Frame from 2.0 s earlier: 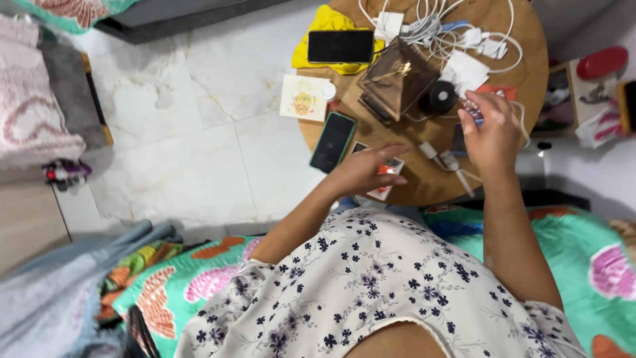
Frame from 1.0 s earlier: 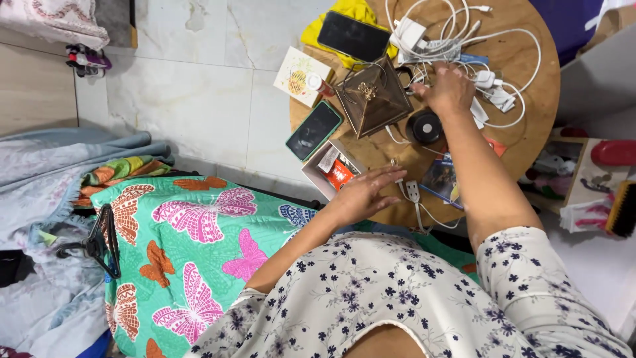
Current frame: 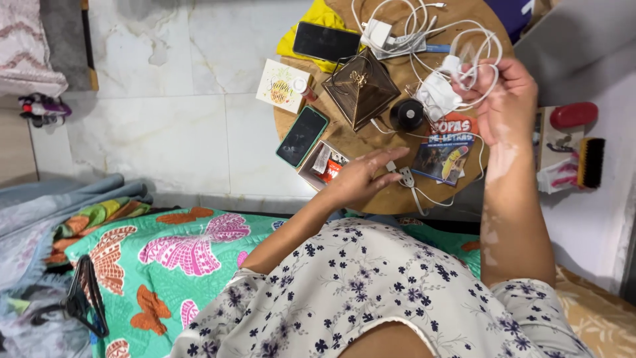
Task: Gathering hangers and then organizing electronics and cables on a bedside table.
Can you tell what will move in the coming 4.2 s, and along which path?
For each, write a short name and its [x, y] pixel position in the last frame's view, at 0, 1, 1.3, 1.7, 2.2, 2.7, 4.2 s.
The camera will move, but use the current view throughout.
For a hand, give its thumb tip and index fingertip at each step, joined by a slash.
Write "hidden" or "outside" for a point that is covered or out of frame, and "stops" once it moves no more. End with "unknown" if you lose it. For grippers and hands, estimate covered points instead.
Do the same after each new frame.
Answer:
white wired earphones: [473, 64] [385, 134] [391, 156] [408, 183] [399, 175] [352, 216] [377, 206]
left hand: [400, 180]/[406, 149] [378, 136]/[403, 143] [391, 144]/[407, 142] [412, 188]/[433, 177] [300, 112]/[311, 104] [320, 174]/[332, 141] [374, 249]/[404, 237]
right hand: [484, 67]/[481, 64] [501, 172]/[487, 166] [472, 189]/[469, 180] [419, 205]/[417, 192] [489, 228]/[484, 218] [392, 230]/[399, 217] [384, 227]/[406, 217]

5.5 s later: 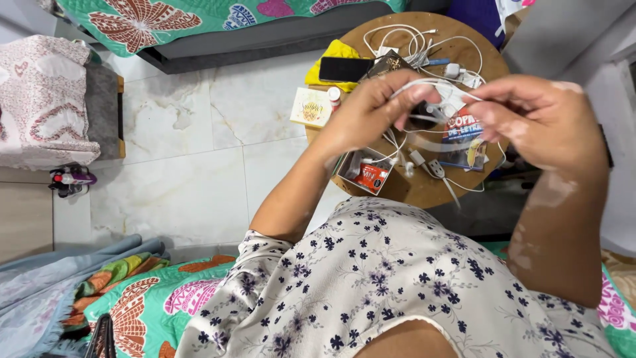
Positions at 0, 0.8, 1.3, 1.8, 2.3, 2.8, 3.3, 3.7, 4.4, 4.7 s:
white wired earphones: [427, 101] [426, 44] [426, 61] [427, 50] [448, 110] [410, 105] [421, 100] [418, 88] [420, 93] [427, 85]
left hand: [425, 93]/[436, 102] [391, 50]/[416, 64] [393, 64]/[402, 89] [387, 53]/[396, 74] [432, 83]/[450, 88] [407, 62]/[424, 70] [424, 66]/[444, 78] [403, 51]/[427, 53] [413, 54]/[434, 64] [432, 73]/[447, 62]
right hand: [477, 108]/[473, 97] [507, 86]/[505, 77] outside [620, 94]/[608, 93] [504, 84]/[500, 76] [472, 130]/[475, 102] [454, 101]/[503, 37] [442, 103]/[439, 90] [460, 88]/[457, 76] [446, 120]/[443, 105]

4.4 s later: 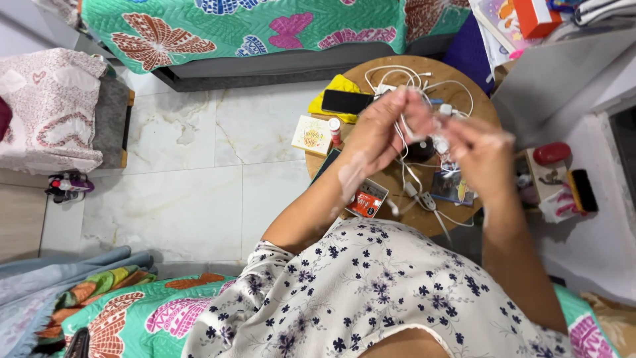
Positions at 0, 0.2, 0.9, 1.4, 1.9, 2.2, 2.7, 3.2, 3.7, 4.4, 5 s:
white wired earphones: [410, 129] [416, 123] [414, 112] [441, 127] [424, 141] [437, 144] [425, 119] [425, 118] [424, 120] [420, 122] [411, 125]
left hand: [404, 96]/[422, 106] [420, 114]/[435, 105] [413, 101]/[430, 94] [437, 124]/[442, 139] [420, 98]/[431, 117] [434, 144]/[426, 144] [417, 104]/[440, 108] [417, 100]/[436, 113] [414, 115]/[427, 127] [424, 120]/[434, 118] [419, 133]/[428, 129]
right hand: [447, 128]/[444, 117] [433, 156]/[430, 142] [432, 150]/[428, 136] [453, 128]/[453, 117] [438, 161]/[426, 160] [468, 154]/[458, 152] [423, 146]/[425, 120] [441, 160]/[436, 146] [449, 157]/[441, 151] [424, 143]/[428, 120] [412, 151]/[414, 120]

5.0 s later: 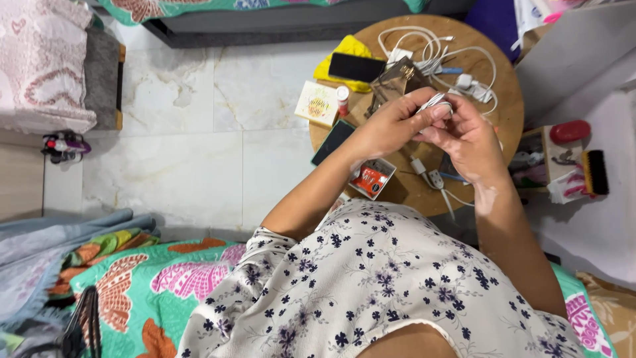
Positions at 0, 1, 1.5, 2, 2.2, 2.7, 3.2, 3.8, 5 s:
white wired earphones: [435, 104] [359, 158] [365, 168] [371, 165] [369, 161] [367, 161] [377, 171] [378, 154] [378, 154]
white charger with cable: [464, 81] hidden hidden hidden hidden hidden hidden [466, 83] outside
left hand: [442, 113]/[451, 109] [361, 155]/[359, 150] [367, 166]/[370, 160] [369, 173]/[368, 162] [365, 173]/[368, 164] [364, 179]/[365, 173] [365, 169]/[371, 154] [422, 160]/[440, 140] [483, 140]/[484, 100]
right hand: [431, 132]/[436, 96] [363, 164]/[366, 155] [376, 170]/[377, 161] [376, 178]/[376, 174] [374, 176]/[374, 174] [373, 175]/[372, 170] [391, 164]/[393, 154] [465, 96]/[470, 75] [627, 40]/outside

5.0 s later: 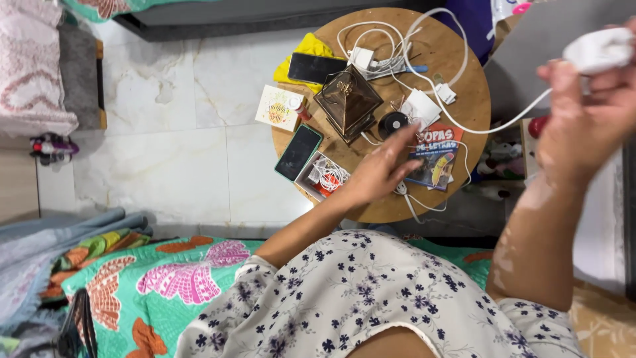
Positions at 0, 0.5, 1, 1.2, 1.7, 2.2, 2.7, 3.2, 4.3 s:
white charger with cable: [596, 52] [625, 156] outside [635, 264] [514, 292] [546, 242] [521, 237] [613, 234] [563, 198]
left hand: [419, 164]/[418, 124] [489, 144]/[503, 128] [495, 248]/[533, 206] [490, 209]/[514, 205] [520, 216]/[547, 206] [487, 208]/[518, 203] [494, 180]/[500, 153] [490, 192]/[532, 199] [474, 148]/[489, 144]

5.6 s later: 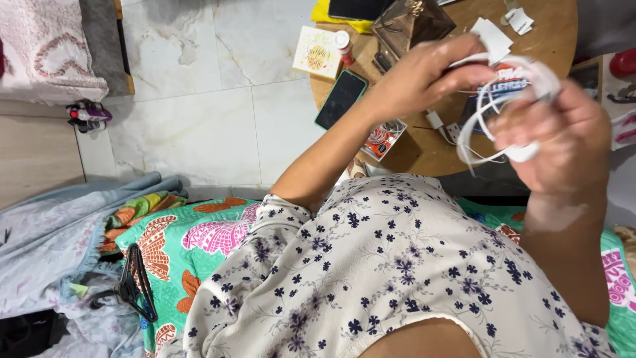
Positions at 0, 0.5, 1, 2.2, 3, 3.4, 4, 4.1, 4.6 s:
white charger with cable: [515, 134] [424, 93] [369, 145] [377, 124] [382, 129] [380, 126] [371, 130] [374, 129] [380, 126]
left hand: [483, 81]/[481, 59] [389, 134]/[401, 125] [360, 151]/[379, 120] [373, 130]/[377, 111] [378, 121]/[377, 113] [372, 133]/[372, 124] [359, 132]/[362, 128] [363, 131]/[367, 129] [371, 128]/[374, 123]
right hand: [535, 117]/[521, 119] [418, 99]/[424, 91] [370, 159]/[370, 147] [378, 138]/[388, 111] [376, 150]/[377, 138] [380, 136]/[383, 135] [375, 141]/[372, 127] [378, 144]/[373, 137] [380, 149]/[377, 146]

